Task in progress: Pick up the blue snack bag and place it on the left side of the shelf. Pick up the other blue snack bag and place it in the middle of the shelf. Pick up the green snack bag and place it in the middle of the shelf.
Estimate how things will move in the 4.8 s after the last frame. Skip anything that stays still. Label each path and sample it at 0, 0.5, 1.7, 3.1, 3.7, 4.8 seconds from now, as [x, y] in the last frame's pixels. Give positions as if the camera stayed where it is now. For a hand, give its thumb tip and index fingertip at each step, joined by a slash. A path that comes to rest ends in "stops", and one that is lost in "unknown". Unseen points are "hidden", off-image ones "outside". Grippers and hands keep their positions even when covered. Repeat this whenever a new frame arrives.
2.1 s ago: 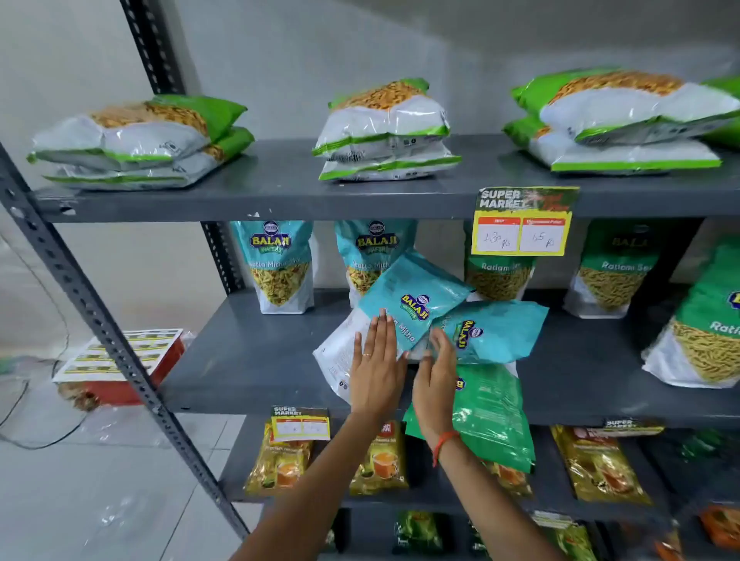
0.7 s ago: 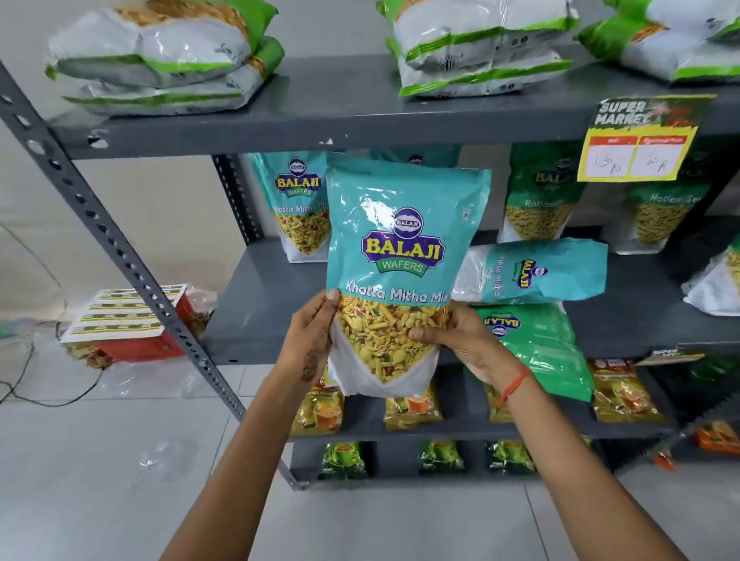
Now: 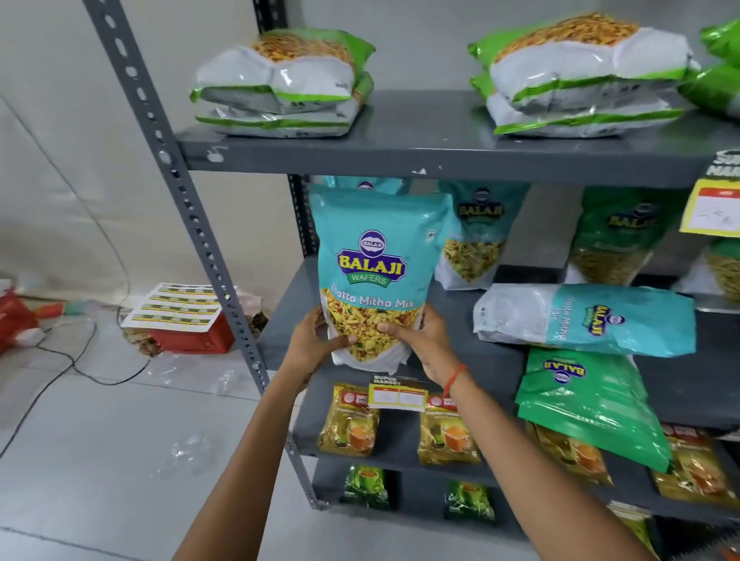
blue Balaji Khatta Mitha Mix bag: [372, 280] [322, 272] stops
blue Balaji Khatta Mitha Mix bag: [582, 319] [582, 319] [554, 312] [462, 281] [433, 283] [398, 288]
green Balaji Ratlami Sev bag: [584, 393] [584, 393] [584, 393] [584, 393] [584, 393] [606, 347]
left hand: [351, 339]/[334, 312] [310, 325]/[289, 295] [536, 338]/[545, 309] [456, 342]/[443, 314] [430, 330]/[390, 293] [547, 344]/[546, 338]
right hand: [375, 330]/[387, 305] [327, 313]/[340, 288] [580, 354]/[587, 326] [499, 327]/[500, 304] [465, 318]/[471, 297] [661, 341]/[649, 323]

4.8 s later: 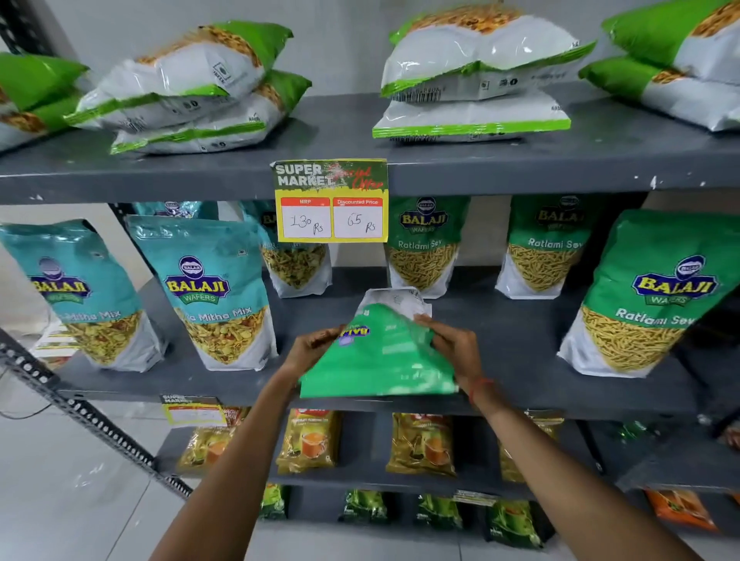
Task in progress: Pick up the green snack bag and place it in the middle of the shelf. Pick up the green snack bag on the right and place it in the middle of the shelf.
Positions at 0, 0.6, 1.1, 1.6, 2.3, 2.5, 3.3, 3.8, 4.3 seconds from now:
green Balaji Ratlami Sev bag: [382, 347] [420, 320] [424, 300] [436, 296] stops
green Balaji Ratlami Sev bag: [651, 297] [651, 297] [651, 297] [651, 297] [651, 297] [657, 297] [606, 295] [617, 297] [626, 297]
left hand: [332, 348]/[339, 342] [359, 327]/[363, 341] [375, 305]/[381, 314] [393, 302]/[393, 298] [584, 338]/[554, 294] [611, 347]/[567, 303] [575, 356]/[545, 331] [582, 358]/[548, 329] [586, 354]/[543, 319]
right hand: [431, 336]/[424, 320] [471, 342]/[463, 336] [467, 313]/[461, 307] [476, 307]/[477, 299] [611, 336]/[663, 315] [632, 353]/[699, 339] [598, 362]/[620, 336] [606, 362]/[625, 340] [611, 349]/[651, 336]

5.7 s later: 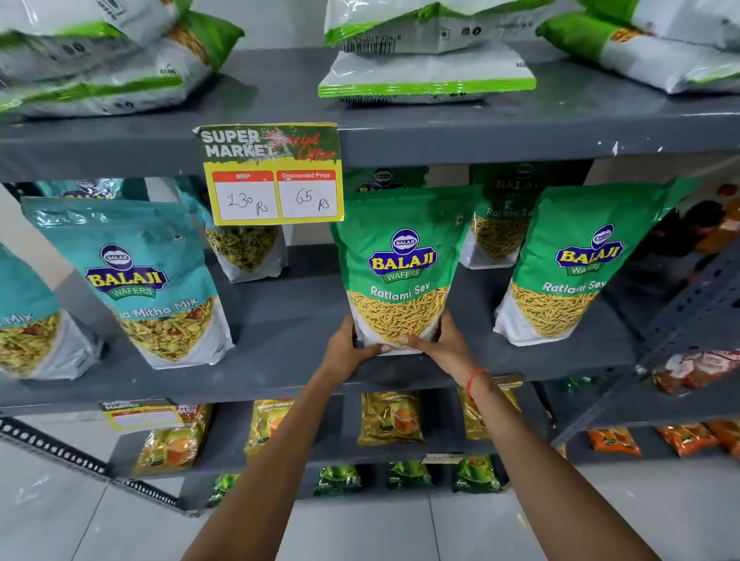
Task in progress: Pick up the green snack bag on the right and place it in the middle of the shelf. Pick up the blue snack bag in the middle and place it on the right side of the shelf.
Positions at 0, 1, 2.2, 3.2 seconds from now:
blue Balaji Khatta Mitha Mix bag: [27, 319] [27, 319] [27, 319] [49, 290]
blue Balaji Khatta Mitha Mix bag: [143, 288] [176, 280] [231, 282] [214, 282]
green Balaji Ratlami Sev bag: [400, 274] [421, 284] stops
left hand: [388, 346]/[364, 315] [126, 323]/[61, 300] [207, 352]/[189, 333] [21, 372]/[3, 340]
right hand: [399, 339]/[423, 307] [175, 335]/[220, 293] [221, 356]/[253, 319] [33, 371]/[78, 326]

